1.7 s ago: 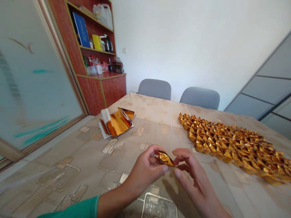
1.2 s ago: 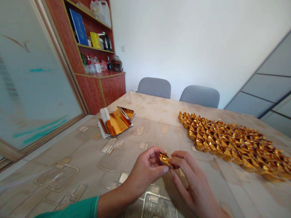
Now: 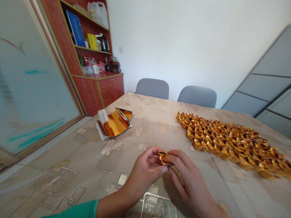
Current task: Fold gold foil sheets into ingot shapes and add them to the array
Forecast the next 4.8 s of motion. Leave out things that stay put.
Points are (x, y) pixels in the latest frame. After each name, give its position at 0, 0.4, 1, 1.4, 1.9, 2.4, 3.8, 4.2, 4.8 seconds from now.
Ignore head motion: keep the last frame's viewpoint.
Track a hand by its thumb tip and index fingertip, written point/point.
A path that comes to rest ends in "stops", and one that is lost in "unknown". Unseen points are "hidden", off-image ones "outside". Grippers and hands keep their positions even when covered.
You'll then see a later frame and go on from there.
gold foil ingot: (164, 159) (167, 158) (170, 163) (170, 164) (169, 159) (170, 160) (167, 163) (167, 162) (167, 164)
left hand: (169, 169)/(164, 154) (168, 164)/(164, 153) (168, 165)/(170, 155) (171, 168)/(168, 156) (170, 167)/(166, 155) (168, 165)/(163, 157) (165, 168)/(167, 166) (163, 163)/(168, 165) (163, 167)/(168, 167)
right hand: (173, 170)/(163, 163) (174, 164)/(169, 160) (182, 167)/(176, 160) (180, 177)/(170, 167) (178, 169)/(171, 165) (175, 168)/(172, 166) (174, 171)/(166, 166) (175, 171)/(167, 167) (174, 175)/(167, 169)

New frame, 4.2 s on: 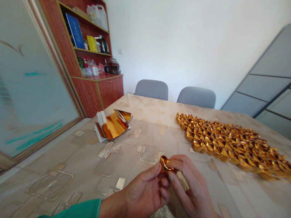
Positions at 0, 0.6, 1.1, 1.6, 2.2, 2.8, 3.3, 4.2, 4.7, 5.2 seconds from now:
gold foil ingot: (165, 165) (165, 167) (166, 167) (166, 168) (169, 164) (172, 160) (242, 172) (273, 176) hidden hidden
left hand: (162, 166)/(167, 168) (162, 170)/(166, 170) (160, 166)/(164, 166) (160, 162)/(164, 164) (164, 162)/(164, 154) (158, 153)/(159, 147) (158, 159)/(158, 153) (160, 160)/(158, 156) (135, 137)/(142, 135) (110, 135)/(116, 136)
right hand: (173, 174)/(166, 170) (172, 178)/(165, 173) (172, 179)/(167, 176) (168, 180)/(168, 171) (170, 173)/(167, 171) (173, 165)/(170, 164) (242, 176)/(239, 174) (277, 180)/(275, 176) (226, 154)/(223, 150) (162, 161)/(159, 166)

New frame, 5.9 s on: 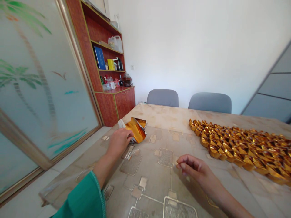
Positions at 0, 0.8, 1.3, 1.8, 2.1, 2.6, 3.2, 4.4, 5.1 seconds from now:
gold foil sheet with white back: (136, 130) (143, 131) (185, 179) (177, 179) (182, 184) (182, 174) (181, 169) stops
left hand: (132, 136)/(134, 138) (141, 138)/(145, 142) (172, 202)/(174, 207) (164, 175)/(163, 167) (166, 182)/(173, 182) (167, 175)/(169, 170) (179, 192)/(183, 172) (181, 217)/(184, 178) (182, 210)/(184, 178)
right hand: (180, 162)/(179, 167) (183, 156)/(178, 154) (180, 164)/(177, 163) (188, 195)/(182, 188) (199, 200)/(186, 193) (196, 175)/(197, 185) (191, 170)/(198, 178) (195, 168)/(192, 164) (198, 191)/(191, 183)

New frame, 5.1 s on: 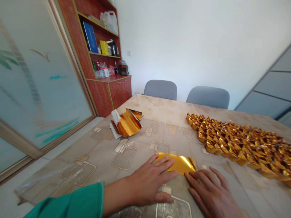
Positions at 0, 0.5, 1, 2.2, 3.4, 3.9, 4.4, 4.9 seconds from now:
gold foil sheet with white back: (176, 163) (176, 164) (177, 162) (174, 162) (173, 163) (173, 162) (172, 163) (170, 164)
left hand: (176, 207)/(179, 173) (152, 193)/(163, 168) unknown
right hand: (194, 188)/(186, 178) (197, 189)/(188, 180) (197, 177)/(191, 180) (174, 165)/(177, 176) (175, 167)/(175, 173) (176, 169)/(176, 173) (176, 170)/(175, 170) (174, 169)/(171, 166)

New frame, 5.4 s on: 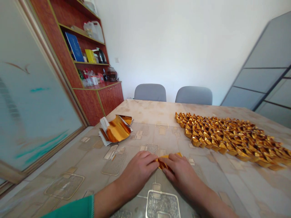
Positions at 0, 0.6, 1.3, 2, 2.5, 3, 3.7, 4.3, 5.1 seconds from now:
gold foil sheet with white back: (161, 162) (161, 160) (166, 150) (169, 177) (162, 168) (158, 167) (157, 168) (159, 166) (164, 164)
left hand: (156, 169)/(160, 166) (160, 161)/(160, 163) (149, 144)/(149, 146) (157, 159)/(158, 152) (159, 183)/(158, 180) (152, 175)/(149, 176) (150, 171)/(150, 171) (156, 181)/(162, 175) (158, 176)/(157, 177)
right hand: (164, 166)/(160, 166) (165, 162)/(165, 170) (173, 159)/(169, 149) (169, 164)/(162, 159) (165, 173)/(161, 170) (162, 171)/(164, 177) (161, 170)/(161, 171) (164, 171)/(163, 171) (170, 181)/(163, 181)

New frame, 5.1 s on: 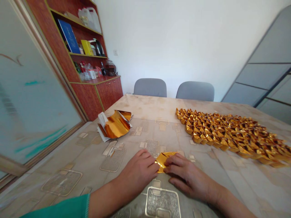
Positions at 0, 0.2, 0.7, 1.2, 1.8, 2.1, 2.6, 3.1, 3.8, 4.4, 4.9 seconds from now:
gold foil sheet with white back: (164, 161) (165, 161) (165, 164) (165, 165) (165, 164) (163, 168) (162, 164) (163, 163) stops
left hand: (157, 173)/(156, 174) (163, 166)/(162, 164) (161, 166)/(165, 161) (162, 166)/(167, 155) (161, 161)/(157, 166) (159, 177)/(160, 174) (152, 175)/(156, 170) (156, 181)/(163, 169) stops
right hand: (170, 179)/(163, 178) (172, 175)/(165, 174) (170, 157)/(166, 159) (171, 155)/(169, 156) (176, 168)/(175, 175) (172, 175)/(169, 179) (168, 163)/(169, 170) (168, 162)/(168, 165) (167, 159)/(167, 163) stops

